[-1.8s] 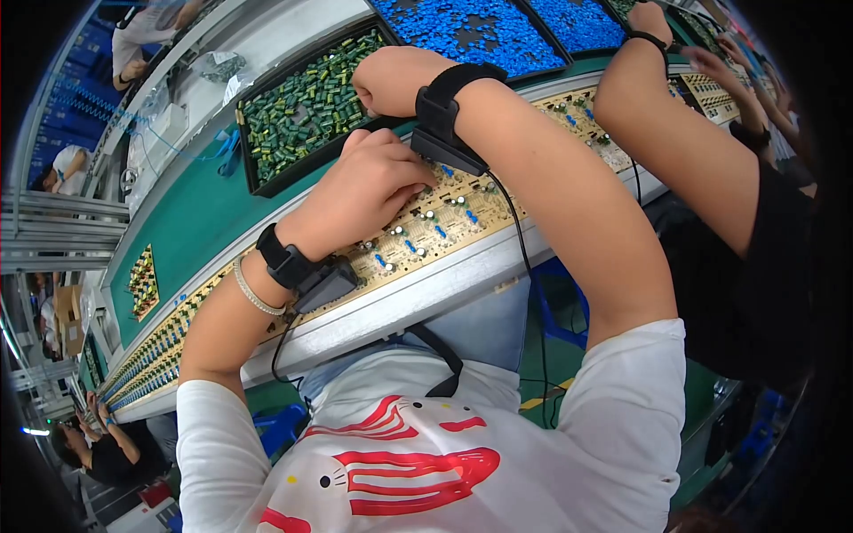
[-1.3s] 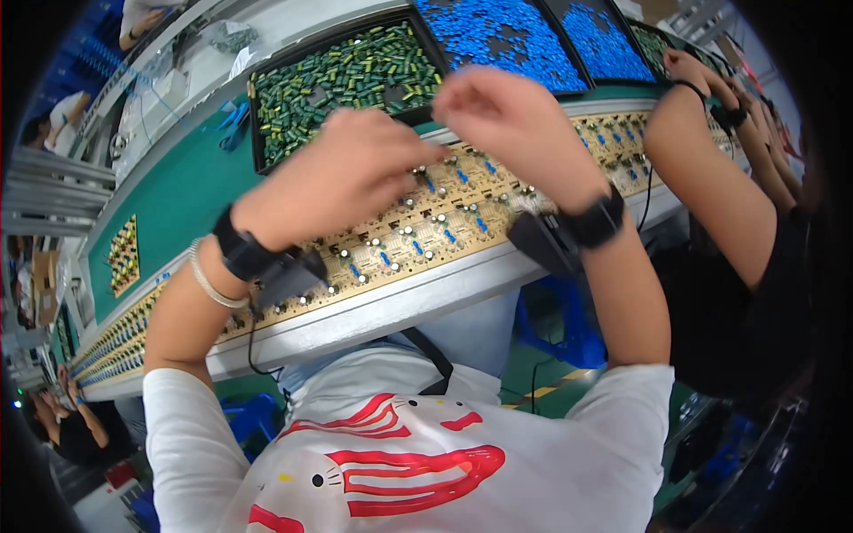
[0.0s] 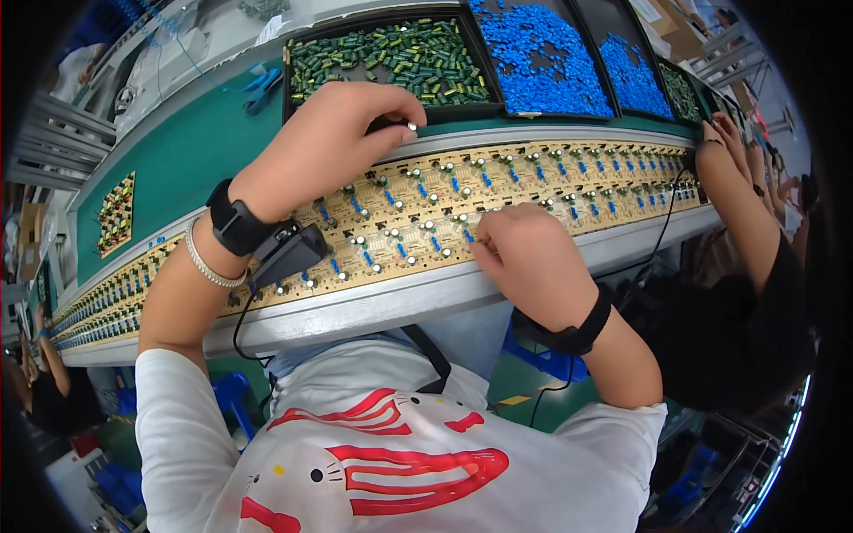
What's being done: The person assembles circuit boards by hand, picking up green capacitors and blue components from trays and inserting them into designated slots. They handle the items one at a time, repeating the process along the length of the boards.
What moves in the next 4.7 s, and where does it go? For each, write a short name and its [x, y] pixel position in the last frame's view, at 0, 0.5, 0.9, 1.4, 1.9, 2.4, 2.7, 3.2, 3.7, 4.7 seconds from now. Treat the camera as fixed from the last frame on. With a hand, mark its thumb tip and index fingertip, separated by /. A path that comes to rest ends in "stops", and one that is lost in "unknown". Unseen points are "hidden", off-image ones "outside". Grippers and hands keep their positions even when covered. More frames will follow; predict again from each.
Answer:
green capacitor: [412, 128] [458, 178] [488, 187] hidden hidden hidden hidden hidden hidden hidden
green capacitor: hidden hidden hidden hidden hidden [469, 65] [534, 203] [500, 233] [486, 236] hidden
left hand: [406, 132]/[415, 124] [460, 173]/[454, 174] [481, 186]/[487, 178] [471, 186]/[479, 182] [476, 186]/[477, 181] [475, 194]/[472, 194] [434, 97]/[431, 78] [359, 90]/[357, 82] [384, 92]/[386, 76] [477, 184]/[488, 181]
right hand: [481, 247]/[494, 246] [478, 84]/[482, 71] [450, 91]/[448, 81] [446, 90]/[442, 81] [448, 69]/[444, 67] [476, 69]/[468, 60] [526, 183]/[525, 168] [511, 241]/[504, 229] [500, 244]/[493, 234] [454, 93]/[448, 74]

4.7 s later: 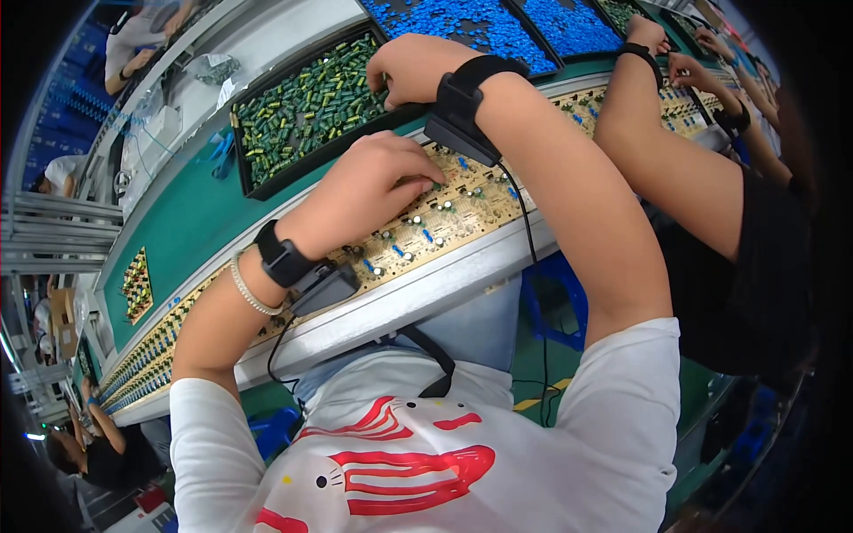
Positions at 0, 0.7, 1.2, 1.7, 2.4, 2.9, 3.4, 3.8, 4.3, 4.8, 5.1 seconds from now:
green capacitor: hidden hidden [450, 108] [467, 223] hidden hidden hidden hidden hidden hidden hidden
left hand: [424, 185]/[436, 178] [424, 183]/[438, 180] [427, 136]/[438, 136] [448, 72]/[453, 76] [443, 68]/[455, 62] [413, 165]/[417, 159] [425, 226]/[431, 225] [426, 225]/[429, 228] [416, 229]/[422, 234] [418, 236]/[424, 236] [329, 120]/[332, 102]
right hand: [390, 103]/[380, 87] [383, 85]/[383, 77] [464, 121]/[458, 107] [481, 228]/[473, 217] [465, 237]/[460, 231] [476, 213]/[461, 192] [465, 81]/[479, 70] [462, 77]/[473, 75] [475, 60]/[481, 57] [486, 96]/[485, 88] [447, 233]/[438, 222]

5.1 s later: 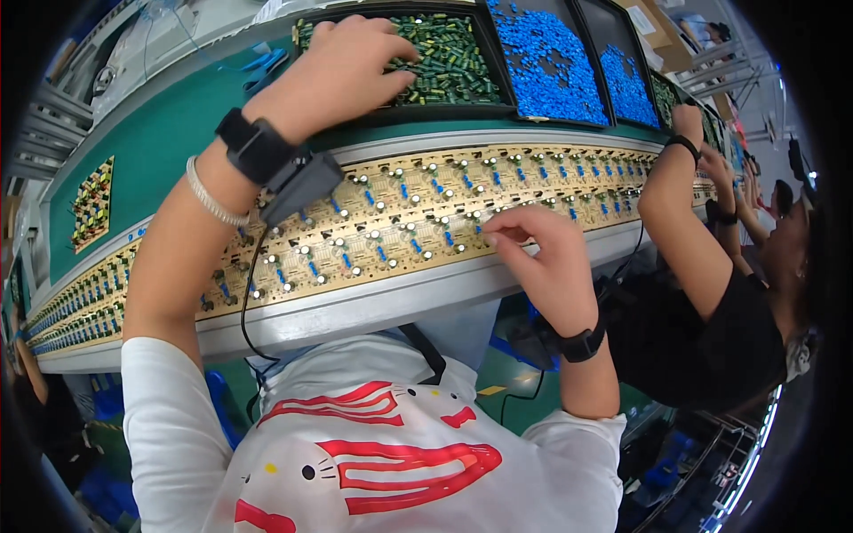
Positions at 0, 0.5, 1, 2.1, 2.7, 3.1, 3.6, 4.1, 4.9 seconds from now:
green capacitor: hidden hidden hidden hidden hidden hidden [455, 155] [460, 191] hidden
left hand: [407, 81]/[411, 65] [377, 77]/[384, 62] [513, 100]/[512, 93] [537, 85]/[547, 89] [498, 97]/[501, 87] [446, 117]/[456, 111] [439, 149]/[450, 144] [451, 184]/[459, 180] [466, 218]/[472, 224]
right hand: [497, 235]/[491, 223] [495, 233]/[497, 219] [491, 234]/[493, 221] [478, 234]/[484, 223] [479, 232]/[484, 221] [478, 231]/[483, 220] [474, 229]/[478, 219] [538, 127]/[551, 136] [547, 83]/[550, 84]

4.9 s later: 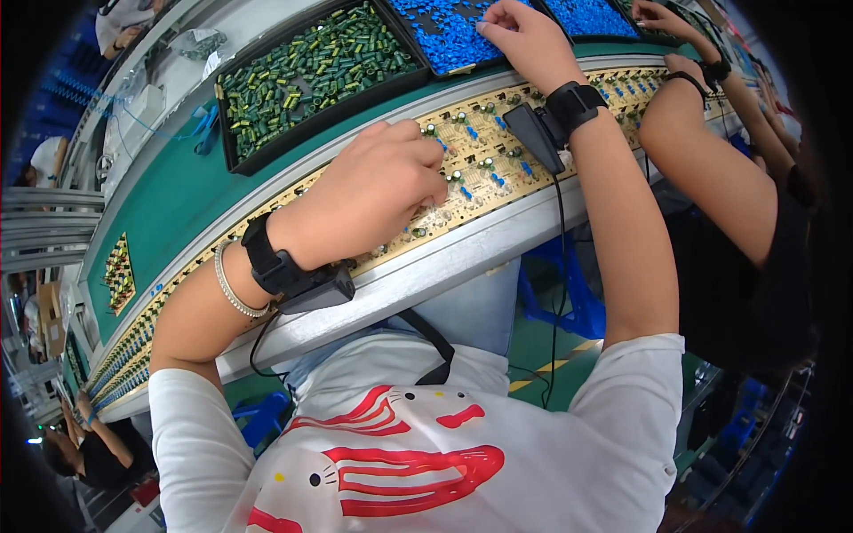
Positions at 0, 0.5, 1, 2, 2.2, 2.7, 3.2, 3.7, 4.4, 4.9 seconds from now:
left hand: [422, 200]/[430, 205] [417, 208]/[428, 208] [418, 219]/[419, 217] [330, 103]/[331, 98] [363, 153]/[378, 133] [395, 169]/[408, 162] [396, 170]/[408, 169] [390, 172]/[401, 173] [384, 179]/[397, 169] [292, 97]/[289, 74]
right hand: [482, 28]/[489, 28] [498, 11]/[497, 15] [468, 54]/[457, 45] [451, 214]/[449, 208] [439, 214]/[445, 210] [354, 72]/[367, 58] [350, 79]/[350, 74] [349, 87]/[351, 76] [364, 75]/[371, 65] [388, 115]/[372, 105]

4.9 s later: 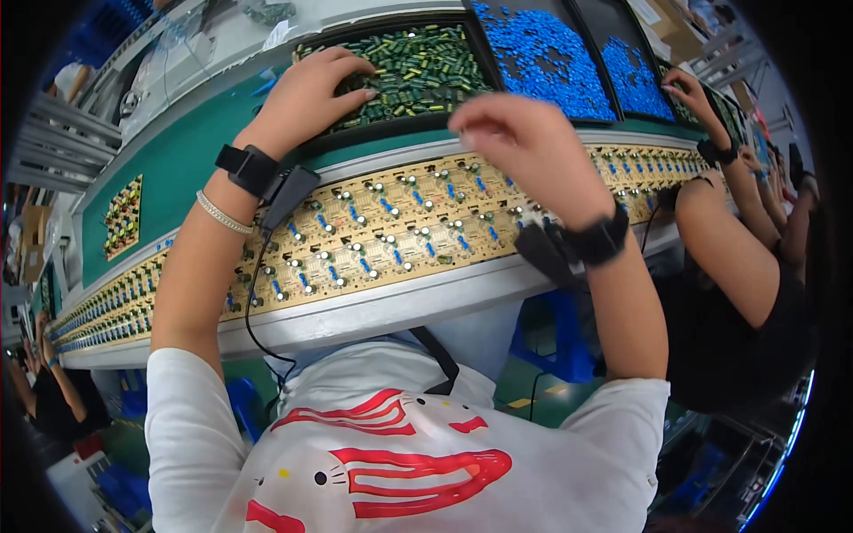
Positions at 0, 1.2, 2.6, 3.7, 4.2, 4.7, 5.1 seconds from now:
green capacitor: hidden hidden hidden [385, 84] [383, 88] [394, 82] [438, 136]
left hand: [366, 90]/[367, 67] [409, 271]/[418, 256] [472, 191]/[481, 189] [381, 90]/[381, 75] [377, 90]/[375, 80] [378, 76]/[387, 67] [433, 140]/[435, 122]
right hand: [468, 141]/[455, 126] [484, 250]/[481, 243] [438, 90]/[443, 84] [504, 251]/[494, 238] [498, 242]/[495, 234] [492, 236]/[501, 235] [485, 240]/[497, 240]

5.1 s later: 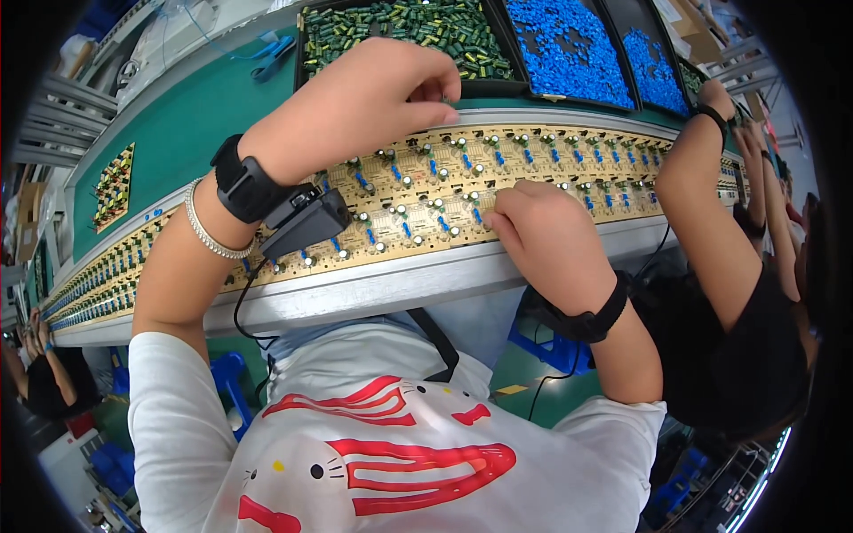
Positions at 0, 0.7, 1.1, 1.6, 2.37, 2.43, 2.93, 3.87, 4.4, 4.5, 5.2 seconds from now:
green capacitor: [450, 104] [444, 158] [481, 164] hidden hidden hidden hidden hidden hidden hidden hidden
green capacitor: hidden hidden hidden hidden hidden hidden hidden [447, 115] [471, 155] [475, 162] hidden
left hand: [444, 108]/[448, 90] [436, 156]/[449, 146] [470, 168]/[469, 166] [491, 162]/[498, 159] [481, 187]/[484, 180] [485, 177]/[481, 171] [425, 68]/[411, 61] [442, 121]/[455, 111] [460, 154]/[480, 152] [470, 156]/[480, 154] [503, 164]/[506, 160]
right hand: [494, 219]/[506, 220] [489, 150]/[518, 157] [474, 68]/[472, 55] [464, 58]/[467, 51] [499, 52]/[496, 31] [514, 63]/[519, 51] [569, 185]/[566, 171] [508, 225]/[508, 218] [501, 205]/[513, 203] [507, 130]/[519, 133] [464, 65]/[463, 64]

